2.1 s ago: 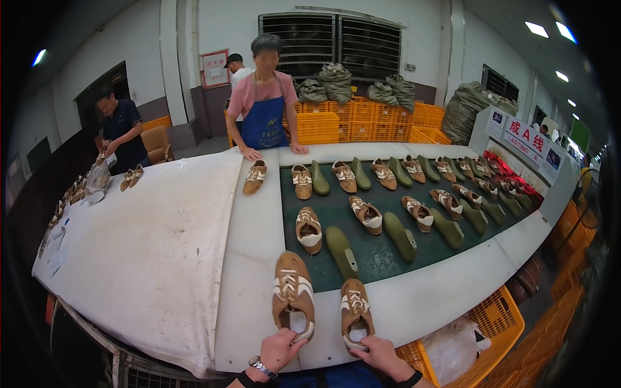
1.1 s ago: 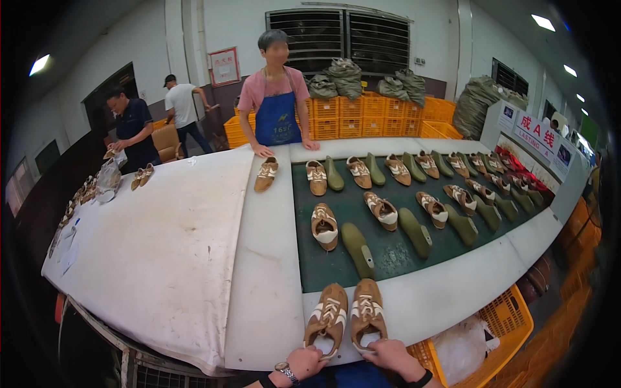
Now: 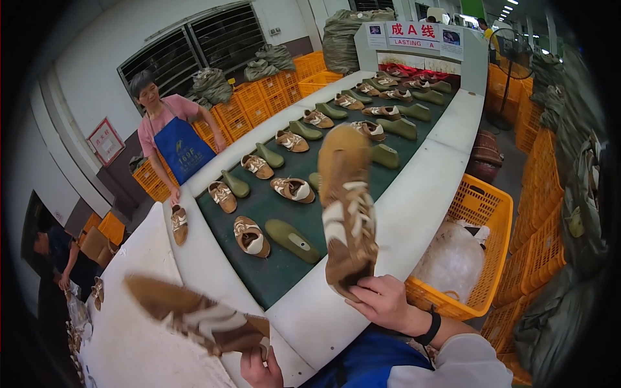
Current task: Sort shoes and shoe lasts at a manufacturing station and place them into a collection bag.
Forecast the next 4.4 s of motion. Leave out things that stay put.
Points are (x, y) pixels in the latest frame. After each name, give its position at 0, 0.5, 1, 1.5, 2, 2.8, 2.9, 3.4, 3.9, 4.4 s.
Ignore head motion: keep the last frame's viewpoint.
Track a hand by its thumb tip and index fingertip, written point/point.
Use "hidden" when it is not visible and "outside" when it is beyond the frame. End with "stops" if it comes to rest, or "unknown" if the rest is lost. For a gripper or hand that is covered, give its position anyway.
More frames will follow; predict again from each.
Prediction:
brown sneaker with white stripes: (202, 318) (297, 326) (251, 308) (265, 310) (274, 317) (274, 321) (283, 321) (305, 322) (295, 323) (294, 319)
brown sneaker with white stripes: (347, 211) (332, 311) (328, 258) (322, 268) (322, 287) (321, 277) (317, 296) (331, 304) (318, 300) (312, 294)
left hand: (274, 347)/(267, 341) (327, 359)/(316, 364) (302, 352)/(294, 355) (311, 357)/(305, 353) (322, 354)/(313, 356) (317, 362)/(306, 362) (326, 362)/(315, 360) (351, 350)/(341, 347) (315, 349)/(305, 344) (284, 377)/(265, 373)
right hand: (348, 305)/(355, 300) (353, 354)/(356, 345) (343, 331)/(344, 323) (336, 338)/(342, 327) (340, 345)/(348, 335) (342, 338)/(350, 330) (346, 344)/(351, 336) (371, 338)/(365, 327) (338, 329)/(326, 323) (331, 329)/(324, 319)

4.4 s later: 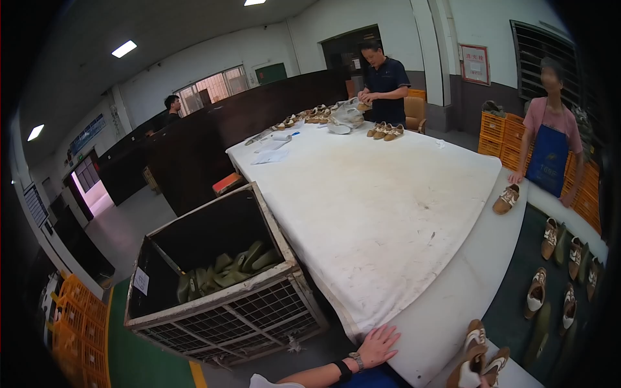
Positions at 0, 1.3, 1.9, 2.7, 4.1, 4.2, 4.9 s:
brown sneaker with white stripes: (472, 357) (451, 349) (485, 362) hidden hidden hidden hidden
brown sneaker with white stripes: (496, 368) (473, 359) (504, 368) hidden hidden hidden hidden
left hand: (396, 350)/(400, 333) (435, 362)/(444, 345) (441, 377)/(453, 360) outside outside/(434, 386) outside/(432, 384) outside
right hand: outside/(468, 382) outside/(434, 387) outside unknown

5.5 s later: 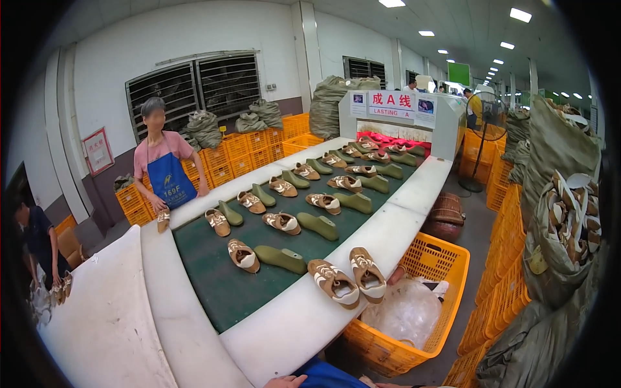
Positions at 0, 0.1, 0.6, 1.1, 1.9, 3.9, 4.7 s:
left hand: outside/(302, 378) outside/(297, 376) (262, 368)/(269, 349) (293, 359)/(307, 338) (424, 327)/(437, 314) unknown
right hand: (371, 387)/(368, 378) (375, 383)/(372, 374) (366, 384)/(368, 380) outside unknown

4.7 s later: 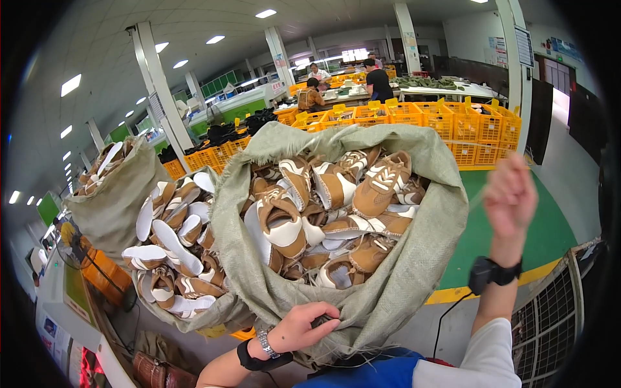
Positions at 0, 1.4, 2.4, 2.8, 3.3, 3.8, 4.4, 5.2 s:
green woven sack of shoes: (335, 233) (344, 231) (344, 231) (344, 231) (340, 233) (335, 235) (336, 227) (356, 200)
thin loose sack thread: (475, 202) (399, 313) (494, 196) hidden hidden hidden hidden hidden
left hand: (333, 324)/(335, 316) (371, 316)/(386, 299) (267, 347)/(270, 336) (230, 316)/(218, 291) (275, 329)/(276, 323) (233, 265)/(239, 271) (209, 291)/(210, 284) (440, 215)/(417, 207)
right hand: (522, 162)/(520, 172) (420, 314)/(428, 310) (531, 229)/(530, 227) (490, 233)/(492, 220) (406, 312)/(400, 305) (447, 215)/(449, 202) (431, 137)/(434, 135) (385, 136)/(380, 130)

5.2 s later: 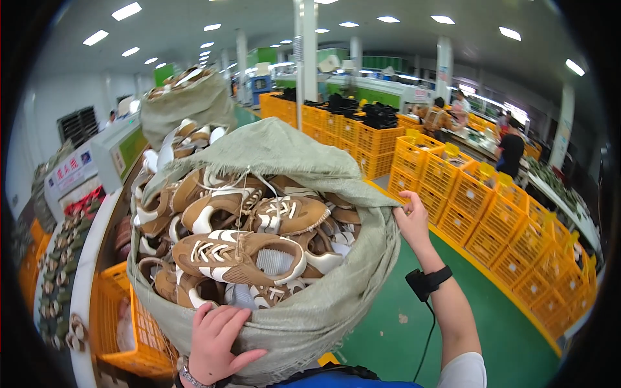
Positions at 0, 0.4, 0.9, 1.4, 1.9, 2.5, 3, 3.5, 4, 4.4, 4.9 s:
green woven sack of shoes: (264, 247) (284, 229) (323, 202) (330, 196) (325, 184) (307, 184) (316, 171) (288, 199) (288, 188) (289, 183) (285, 193)
left hand: (266, 354)/(244, 315) (266, 352)/(249, 322) (300, 365)/(283, 356) (358, 330)/(352, 332) (375, 289)/(376, 289) (387, 267)/(384, 260) (362, 200)/(363, 194) (361, 231)/(359, 228) (340, 200)/(340, 198) (341, 202)/(336, 196) (343, 205)/(339, 199)
right hand: (399, 208)/(399, 197) (408, 160)/(405, 147) (378, 206)/(369, 195) (354, 208)/(354, 193) (356, 198)/(352, 191) (338, 165)/(338, 160) (333, 165)/(332, 161) (339, 179)/(334, 175) (285, 166)/(277, 162) (283, 145)/(267, 135) (275, 155)/(269, 155)

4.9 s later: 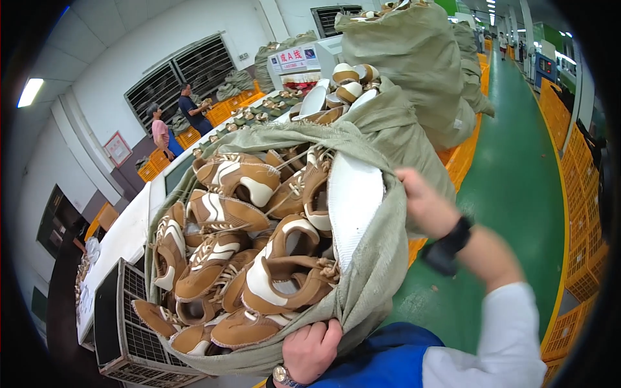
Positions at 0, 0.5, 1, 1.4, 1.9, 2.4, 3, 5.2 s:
green woven sack of shoes: (277, 247) (265, 247) (264, 248) (266, 246) (255, 259) (274, 255) (280, 250) (153, 230)
left hand: (330, 334)/(333, 325) (327, 328)/(327, 320) (325, 328)/(327, 317) (322, 343)/(322, 335) (246, 370)/(238, 365) (289, 374)/(288, 361) outside (118, 286)/(117, 281)
right hand: (383, 179)/(371, 174) (359, 144)/(347, 121) (361, 174)/(352, 162) (381, 208)/(381, 183) (382, 258)/(370, 239) (409, 249)/(406, 254) (380, 323)/(378, 321) (193, 284)/(196, 288)

